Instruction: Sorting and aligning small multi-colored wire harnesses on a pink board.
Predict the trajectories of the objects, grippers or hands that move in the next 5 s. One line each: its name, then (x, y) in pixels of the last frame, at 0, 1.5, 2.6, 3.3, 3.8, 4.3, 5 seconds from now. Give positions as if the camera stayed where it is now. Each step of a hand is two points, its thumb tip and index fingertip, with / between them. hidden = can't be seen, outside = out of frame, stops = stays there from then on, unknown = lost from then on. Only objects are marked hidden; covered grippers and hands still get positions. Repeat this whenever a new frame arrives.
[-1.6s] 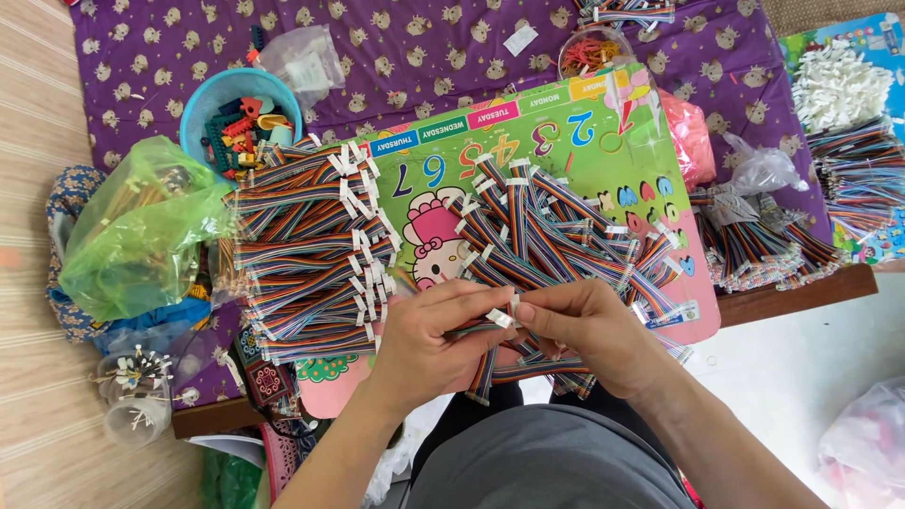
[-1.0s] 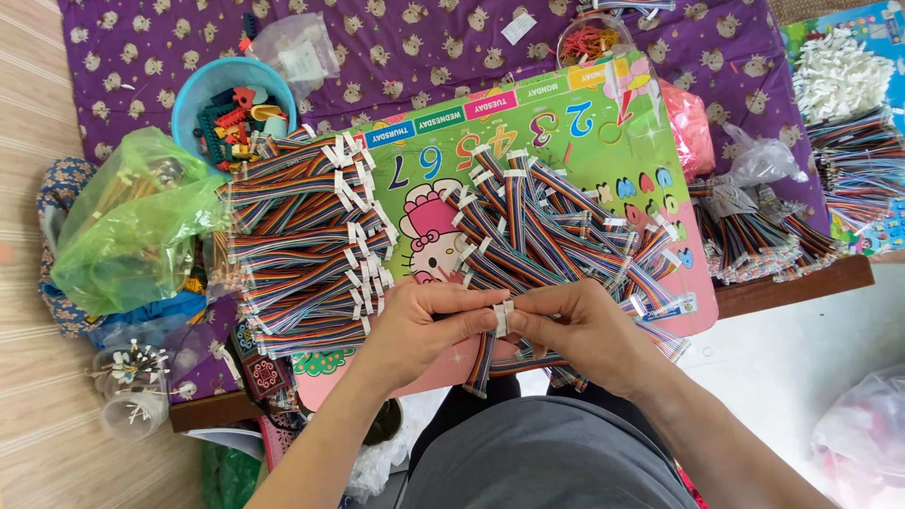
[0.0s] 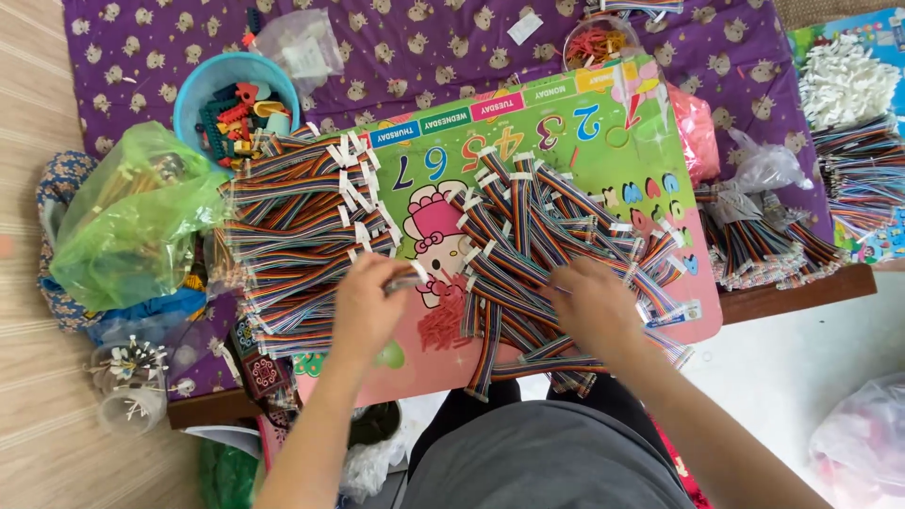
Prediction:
rainbow wire harness with wide white connector: (402, 280) (466, 278) (473, 302) (383, 261) (415, 290) (438, 287) (471, 300)
rainbow ribbon wire harness: (557, 339) (491, 274) (489, 292) hidden hidden hidden hidden
rainbow ribbon wire harness: hidden hidden hidden hidden (525, 246) (606, 235) (428, 270)
left hand: (410, 283)/(411, 269) (497, 287)/(497, 241) (505, 342)/(508, 268) (397, 262)/(399, 247) (418, 305)/(423, 286) (433, 296)/(437, 284) (493, 299)/(506, 260)
right hand: (549, 291)/(552, 287) (512, 272)/(501, 258) (515, 290)/(498, 276) (506, 258)/(496, 248) (499, 256)/(496, 245) (648, 199)/(635, 186) (516, 278)/(526, 244)

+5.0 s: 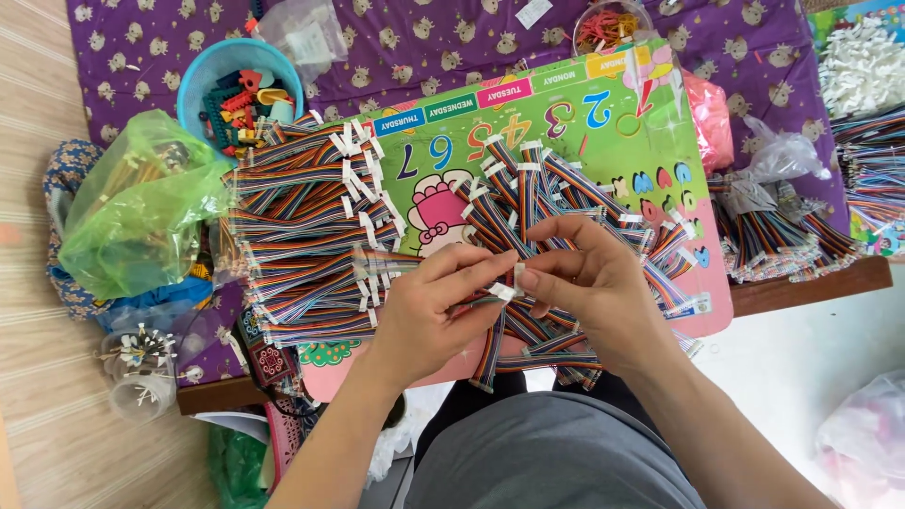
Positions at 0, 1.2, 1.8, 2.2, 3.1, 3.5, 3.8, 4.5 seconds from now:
rainbow wire harness with wide white connector: (475, 298) (488, 291) (477, 294) (324, 228) (427, 287) (425, 278) (453, 298) (474, 313)
rainbow ribbon wire harness: (431, 267) (436, 266) (441, 279) (280, 231) hidden hidden hidden hidden
rainbow ribbon wire harness: hidden hidden hidden hidden (505, 265) (513, 263) (503, 249) (413, 280)
left hand: (498, 298)/(511, 258) (523, 348)/(521, 244) (504, 302)/(510, 270) (347, 226)/(343, 211) (435, 296)/(435, 277) (450, 279)/(451, 284) (475, 316)/(488, 293) (496, 320)/(511, 281)
right hand: (522, 277)/(533, 241) (534, 270)/(513, 276) (517, 288)/(494, 287) (466, 275)/(457, 254) (476, 263)/(472, 252) (549, 268)/(541, 264) (548, 274)/(542, 271) (526, 302)/(532, 244)

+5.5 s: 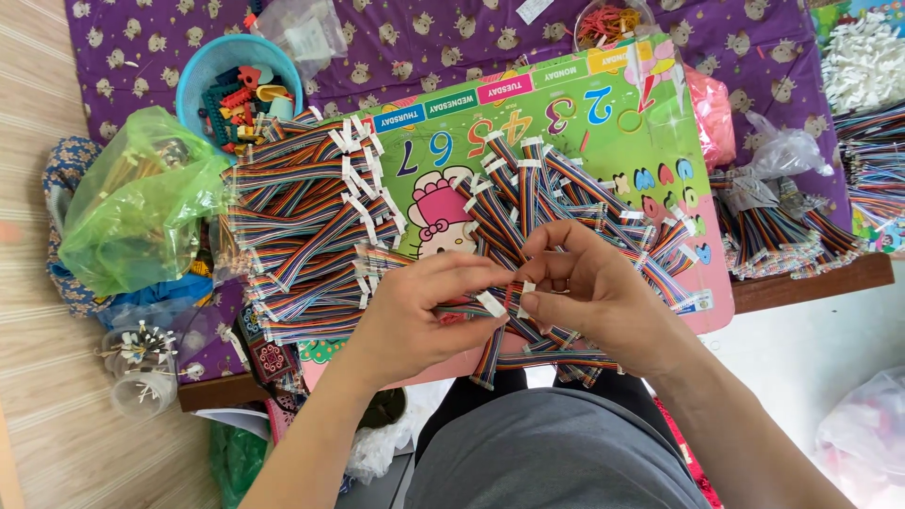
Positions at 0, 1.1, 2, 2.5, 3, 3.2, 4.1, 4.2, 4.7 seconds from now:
rainbow wire harness with wide white connector: (465, 305) (479, 297) (421, 281) (447, 268) (496, 297) (479, 284) (478, 302) stops
rainbow ribbon wire harness: (424, 273) (455, 292) (310, 254) (310, 254) hidden hidden hidden hidden hidden
rainbow ribbon wire harness: hidden hidden (507, 275) (538, 302) (523, 304) (524, 297) (492, 299) (492, 292) (490, 291)
left hand: (501, 321)/(513, 280) (500, 301)/(507, 271) (419, 292)/(426, 277) (459, 283)/(458, 262) (512, 286)/(524, 268) (503, 295)/(504, 257) (509, 299)/(516, 271) (505, 298)/(516, 273) (519, 337)/(515, 266)
right hand: (524, 300)/(529, 259) (520, 300)/(501, 298) (473, 276)/(471, 261) (538, 243)/(524, 237) (525, 255)/(508, 260) (516, 269)/(499, 268) (521, 283)/(503, 287) stops

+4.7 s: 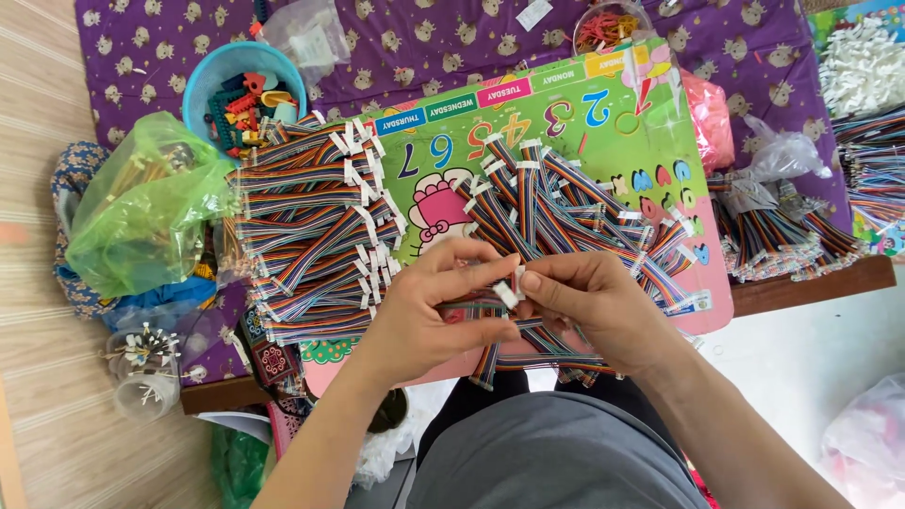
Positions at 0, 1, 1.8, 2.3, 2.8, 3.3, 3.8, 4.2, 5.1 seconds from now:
rainbow wire harness with wide white connector: (477, 300) (335, 198) (445, 264) (431, 251) (479, 293) (475, 301) stops
rainbow ribbon wire harness: (488, 287) (289, 194) hidden hidden hidden hidden hidden hidden hidden
rainbow ribbon wire harness: hidden (538, 320) (550, 262) (484, 294) (494, 286) (481, 303) (481, 291) (477, 288) (481, 295)
left hand: (516, 332)/(512, 261) (358, 207)/(348, 183) (449, 272)/(438, 271) (455, 256)/(454, 246) (515, 299)/(520, 273) (515, 321)/(515, 290) (515, 311)/(513, 280) (484, 300)/(502, 274) (498, 302)/(504, 278)
right hand: (522, 280)/(504, 290) (510, 334)/(510, 315) (610, 284)/(588, 278) (511, 280)/(497, 286) (516, 286)/(500, 283) (525, 297)/(522, 260) (519, 294)/(501, 298) (528, 291)/(510, 286) (510, 303)/(492, 300)

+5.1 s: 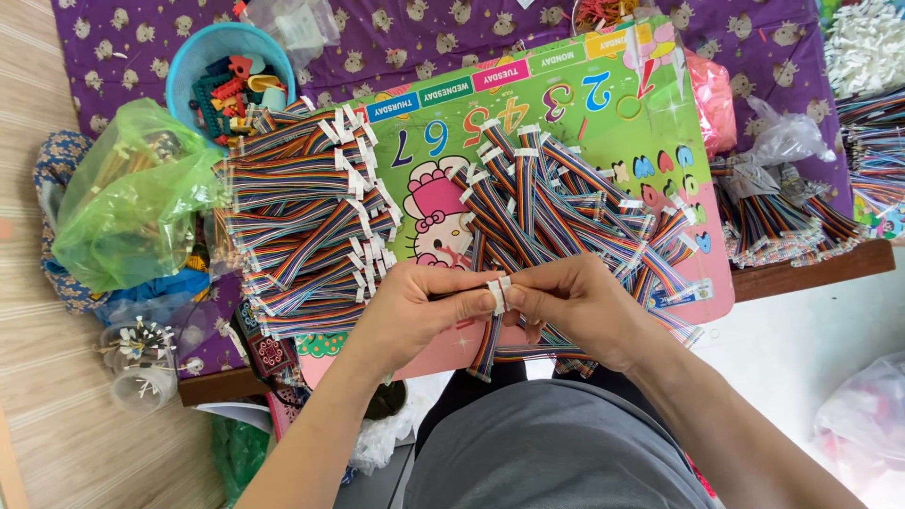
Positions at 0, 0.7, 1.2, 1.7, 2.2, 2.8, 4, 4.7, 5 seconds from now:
rainbow wire harness with wide white connector: (468, 293) (457, 283) (321, 194) (437, 268) (458, 266) (453, 296) (438, 294) (402, 261) (435, 269)
rainbow ribbon wire harness: (478, 290) (467, 278) (274, 192) hidden hidden hidden hidden hidden hidden
rainbow ribbon wire harness: (525, 192) (525, 192) (522, 192) (550, 147) (479, 287) (463, 273) (446, 287) hidden hidden
left hand: (496, 297)/(501, 272) (480, 291)/(486, 266) (347, 200)/(336, 172) (435, 279)/(429, 275) (466, 265)/(477, 244) (480, 304)/(488, 267) (464, 301)/(470, 276) (408, 274)/(407, 259) (437, 284)/(434, 275)
right hand: (508, 297)/(489, 294) (491, 285)/(477, 295) (514, 161)/(528, 147) (602, 123)/(590, 108) (492, 249)/(480, 278) (500, 285)/(483, 244) (483, 295)/(463, 291) (434, 214)/(432, 192) (449, 190)/(443, 183)

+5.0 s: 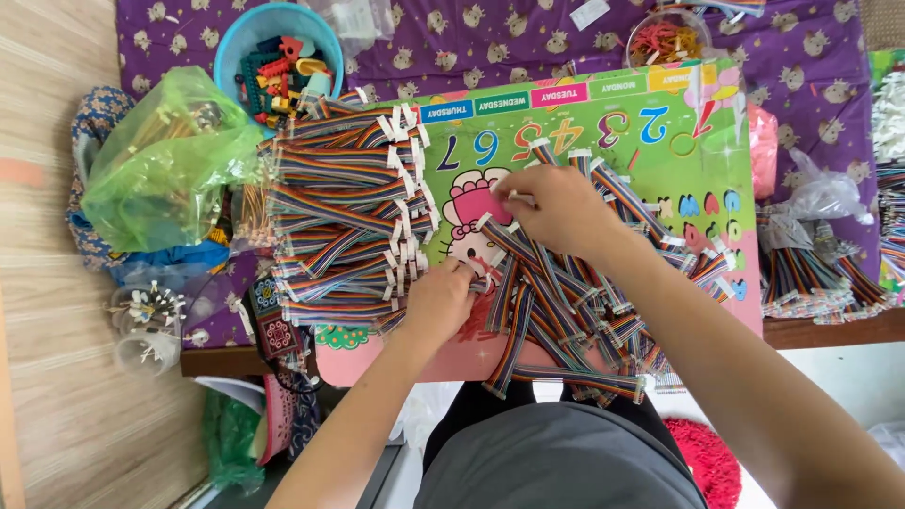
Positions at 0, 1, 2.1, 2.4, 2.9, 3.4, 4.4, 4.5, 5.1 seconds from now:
rainbow wire harness with wide white connector: (471, 279) (523, 314) (520, 295) (512, 283) (504, 277) (503, 280) (508, 286) stops
rainbow ribbon wire harness: (544, 240) (471, 289) (526, 291) (522, 280) (522, 274) (519, 276) (527, 277) (529, 278) (524, 284)
left hand: (471, 295)/(469, 285) (542, 317)/(561, 278) (542, 304)/(551, 275) (541, 293)/(547, 262) (531, 286)/(533, 253) (531, 290)/(537, 258) (543, 298)/(545, 263) (541, 296)/(547, 258) (547, 307)/(546, 268)
right hand: (508, 205)/(501, 197) (561, 301)/(569, 247) (561, 303)/(539, 293) (560, 288)/(540, 283) (556, 279)/(537, 275) (554, 288)/(535, 286) (551, 287)/(530, 284) (554, 285)/(532, 282) (548, 290)/(525, 289)

